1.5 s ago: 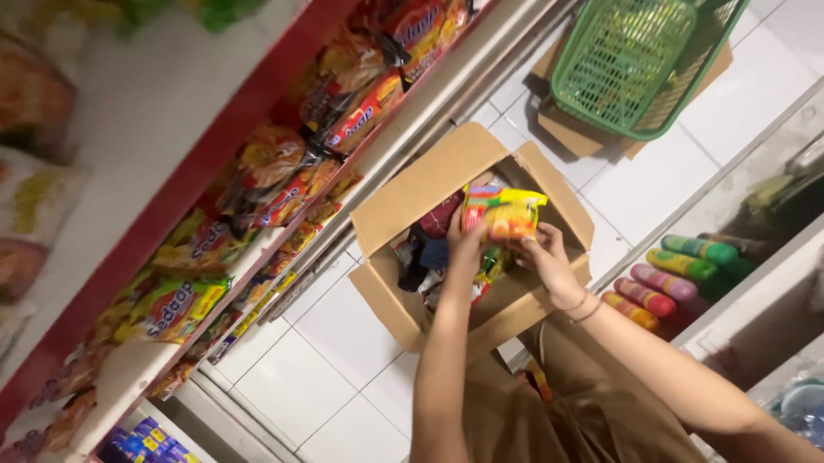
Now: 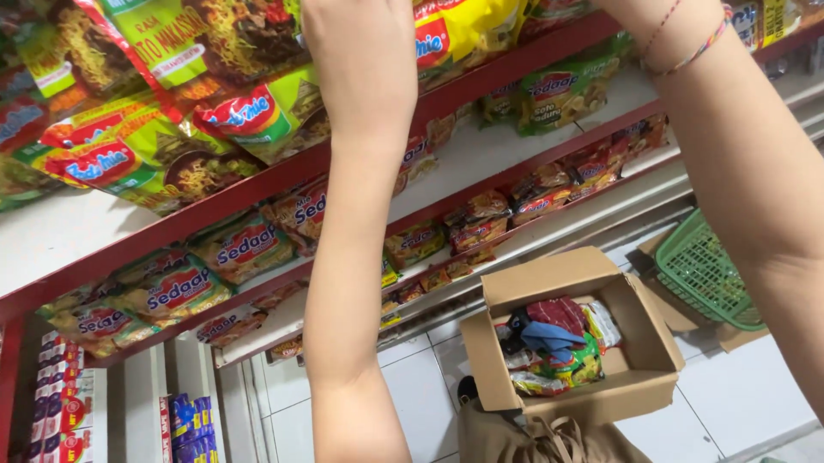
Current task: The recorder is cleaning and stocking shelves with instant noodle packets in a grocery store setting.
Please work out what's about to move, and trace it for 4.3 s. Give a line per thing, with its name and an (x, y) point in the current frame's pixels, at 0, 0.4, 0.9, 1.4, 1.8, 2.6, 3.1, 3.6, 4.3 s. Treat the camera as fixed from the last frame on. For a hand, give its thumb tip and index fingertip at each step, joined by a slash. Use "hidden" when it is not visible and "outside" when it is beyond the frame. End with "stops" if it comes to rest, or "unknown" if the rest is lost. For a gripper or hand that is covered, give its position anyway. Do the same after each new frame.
blue cloth: (550, 340) (550, 340) (550, 340) (550, 340) (550, 340) (596, 347) (554, 340) (537, 327) (530, 334)
maroon striped cloth: (556, 314) (556, 314) (556, 314) (556, 314) (556, 314) (601, 323) (669, 328) (646, 317) (646, 317)
green Indomie noodle packet: (579, 360) (579, 360) (579, 360) (579, 360) (579, 360) (579, 360) (579, 360) (614, 331) (653, 341)

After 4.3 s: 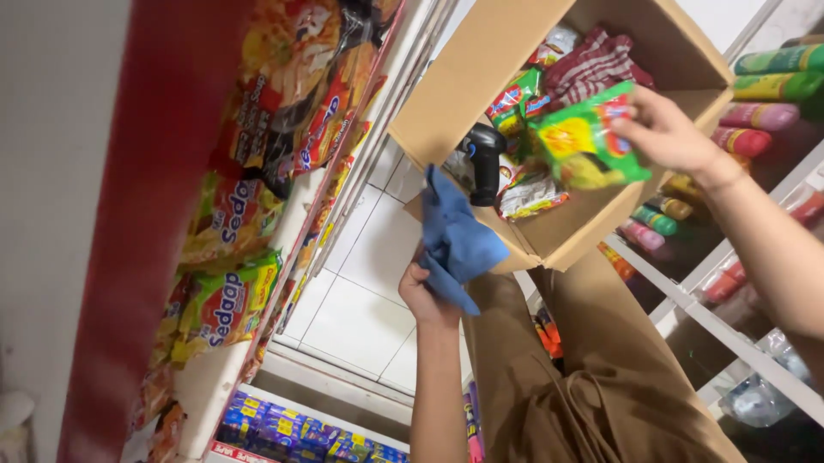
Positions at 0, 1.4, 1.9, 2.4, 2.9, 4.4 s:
blue cloth: (457, 242) (483, 312) (376, 410) (363, 459) (380, 460) outside
green Indomie noodle packet: (592, 139) (559, 317) (472, 410) outside outside (271, 456)
left hand: (422, 270)/(432, 228) outside outside outside outside outside
right hand: (603, 139)/(597, 124) outside outside outside outside outside

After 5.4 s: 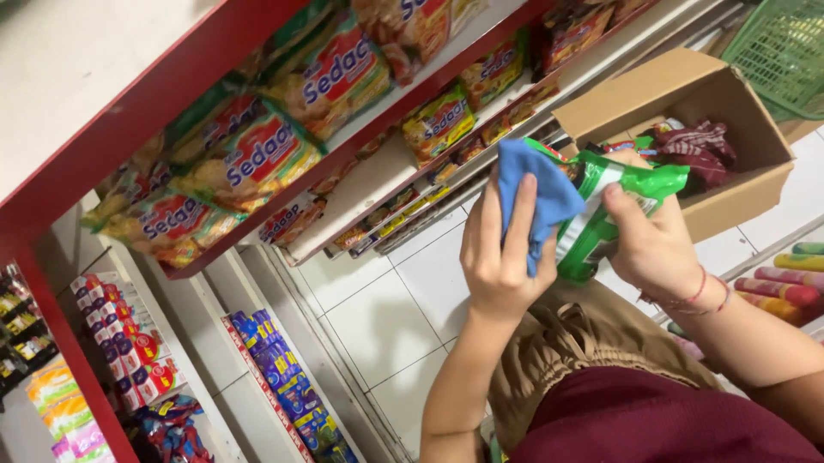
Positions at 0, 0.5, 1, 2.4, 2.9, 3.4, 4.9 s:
blue cloth: (537, 193) (592, 168) (559, 202) (617, 187) stops
maroon striped cloth: (698, 148) (698, 148) (698, 148) (662, 227) (550, 222) (530, 257) (600, 197)
green Indomie noodle packet: (612, 206) outside outside (724, 183) (669, 174) (586, 191) (741, 241)
left hand: (542, 215)/(516, 174) (612, 172)/(605, 147) (617, 209)/(608, 181) (667, 254)/(658, 220) (572, 262)/(572, 225) (545, 280)/(528, 251) (608, 196)/(595, 188)
right hand: (606, 187)/(593, 173) outside outside (777, 193)/(721, 174) (756, 168)/(709, 142) (604, 192)/(578, 166) (792, 211)/(702, 186)

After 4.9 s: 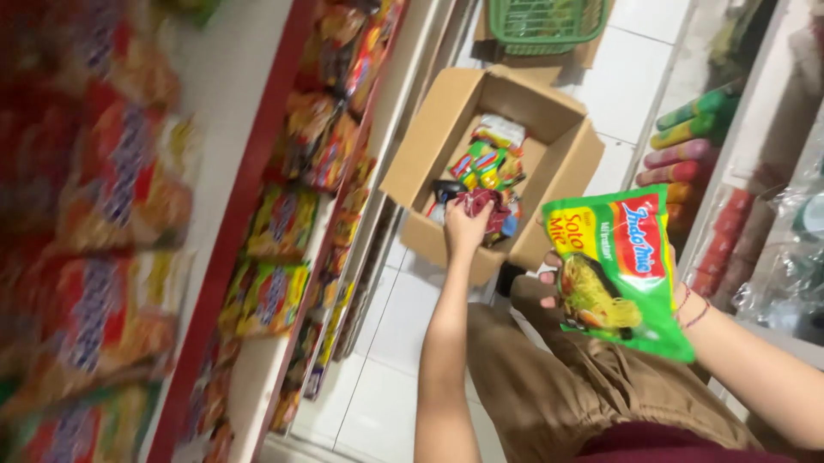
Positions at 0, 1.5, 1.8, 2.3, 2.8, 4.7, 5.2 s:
maroon striped cloth: (484, 207) hidden hidden (520, 150) stops
green Indomie noodle packet: (615, 270) (582, 119) (580, 121) (617, 118) (482, 258) outside outside
black barcode scanner: (447, 193) (605, 291) (570, 276) (445, 194) (455, 176) stops
left hand: (490, 203)/(474, 199) (624, 328)/(596, 291) (582, 314)/(559, 284) (453, 197)/(450, 196) (526, 316)/(452, 255) outside outside
right hand: (635, 213)/(546, 226) (639, 128)/(592, 113) (637, 128)/(596, 114) (658, 123)/(642, 103) (536, 276)/(535, 246) unknown

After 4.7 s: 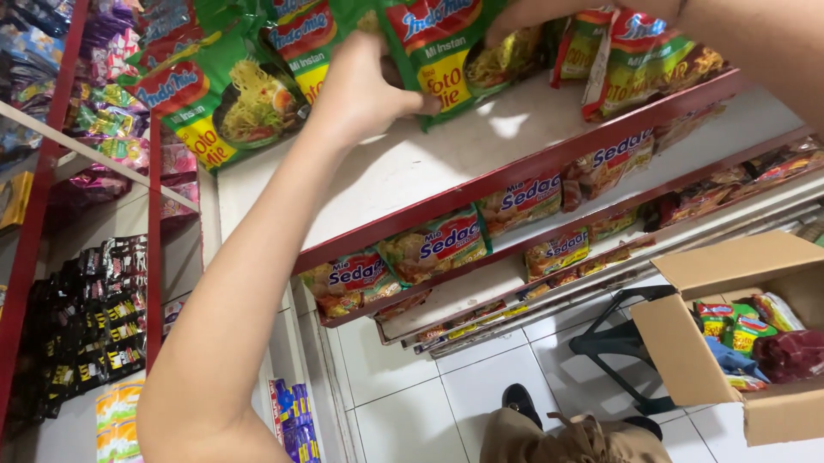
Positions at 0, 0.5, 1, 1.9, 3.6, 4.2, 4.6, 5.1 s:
green Indomie noodle packet: (461, 51) (498, 62) stops
green Indomie noodle packet: (727, 324) (727, 324) (727, 324) (719, 326) (341, 97) (387, 92) (551, 53) (551, 53)
left hand: (431, 104)/(414, 67) (411, 102)/(380, 60) (632, 360)/(634, 343) (727, 355)/(706, 344) (324, 128)/(305, 98) (380, 119)/(355, 101) (487, 336)/(476, 296) (669, 405)/(665, 400)

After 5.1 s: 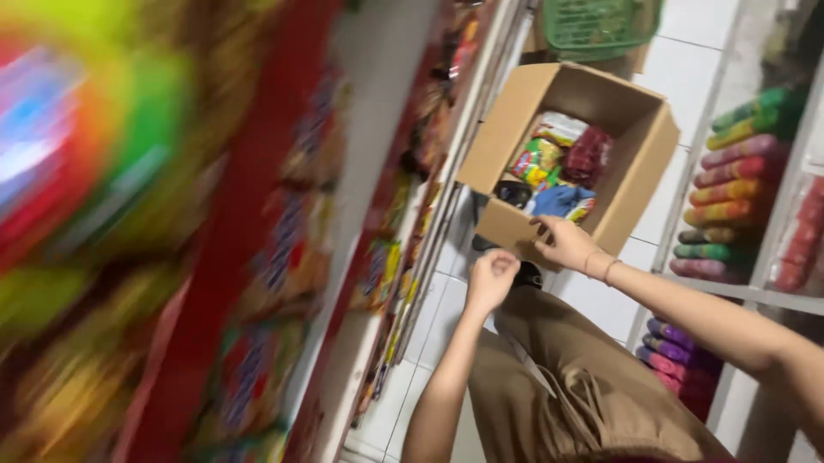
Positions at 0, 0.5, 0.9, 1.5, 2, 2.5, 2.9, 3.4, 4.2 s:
green Indomie noodle packet: (537, 162) (537, 162) (506, 126) (518, 118) (508, 221) outside outside outside outside
left hand: (515, 264)/(512, 260) (512, 181)/(511, 180) (499, 162)/(481, 162) (510, 164)/(496, 161) (518, 267)/(503, 238) outside outside outside unknown
right hand: (536, 244)/(533, 224) (539, 175)/(536, 165) (533, 158)/(528, 141) (535, 152)/(524, 144) (554, 229)/(540, 209) (418, 423)/(363, 385) outside outside outside

